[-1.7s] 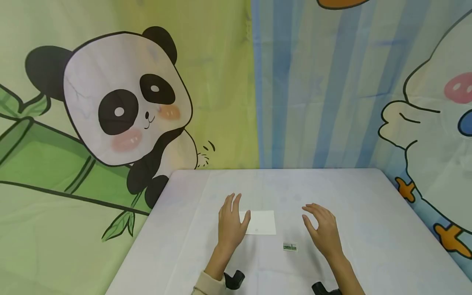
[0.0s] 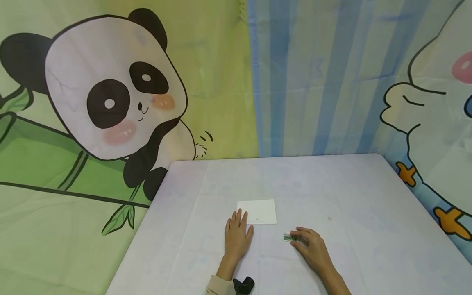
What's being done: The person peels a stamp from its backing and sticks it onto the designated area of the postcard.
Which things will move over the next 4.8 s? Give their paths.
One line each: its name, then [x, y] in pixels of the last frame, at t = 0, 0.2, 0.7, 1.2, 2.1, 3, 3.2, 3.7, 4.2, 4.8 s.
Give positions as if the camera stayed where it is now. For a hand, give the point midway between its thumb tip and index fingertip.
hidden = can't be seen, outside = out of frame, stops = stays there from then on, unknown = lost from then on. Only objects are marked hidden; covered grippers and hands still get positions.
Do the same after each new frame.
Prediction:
small green picture stamp: [290, 237] [290, 238] [290, 239] [290, 239] [289, 237] [283, 243] [284, 242] [283, 235] [281, 233] [283, 229]
right hand: [290, 241] [290, 242] [289, 243] [289, 243] [292, 238] [285, 241] [285, 239] [285, 232] [286, 232] [288, 228]

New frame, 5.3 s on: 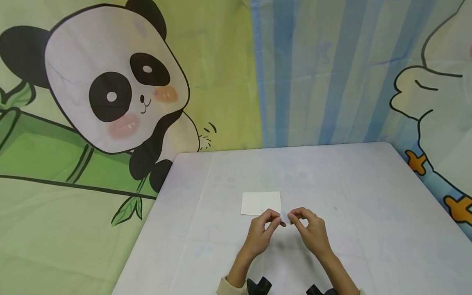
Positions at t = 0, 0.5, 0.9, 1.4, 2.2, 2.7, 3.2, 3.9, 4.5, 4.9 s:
right hand: [288, 216] [283, 218] stops

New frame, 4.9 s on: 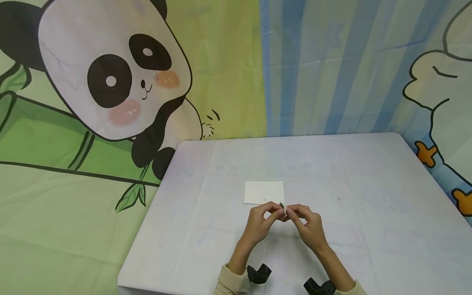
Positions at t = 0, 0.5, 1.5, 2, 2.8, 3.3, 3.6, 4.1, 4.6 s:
translucent stamp backing: hidden [289, 210] [319, 207] [321, 213] [325, 215] hidden hidden hidden hidden
right hand: [285, 212] [289, 210] [317, 207] [326, 215] [332, 213] [321, 208] [304, 206] [294, 210] [291, 215]

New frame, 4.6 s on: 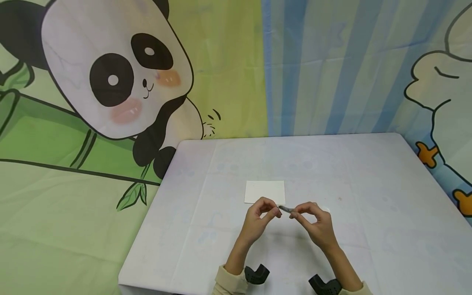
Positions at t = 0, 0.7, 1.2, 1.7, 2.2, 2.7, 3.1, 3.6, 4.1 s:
small green picture stamp: [286, 209] [285, 210] [282, 200] [276, 181] stops
left hand: [277, 210] [278, 211] [273, 201] [269, 182] stops
right hand: [292, 214] [292, 211] [290, 201] [282, 182] stops

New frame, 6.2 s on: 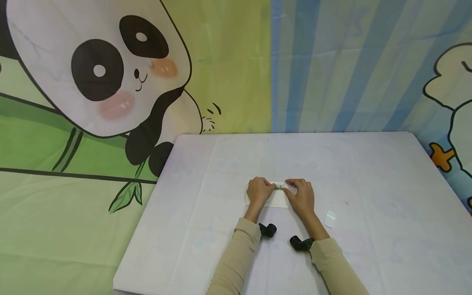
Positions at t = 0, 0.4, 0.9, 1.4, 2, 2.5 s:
left hand: [271, 187] [268, 184] [257, 177] [255, 189] unknown
right hand: [284, 186] [284, 186] [291, 182] [269, 190] stops

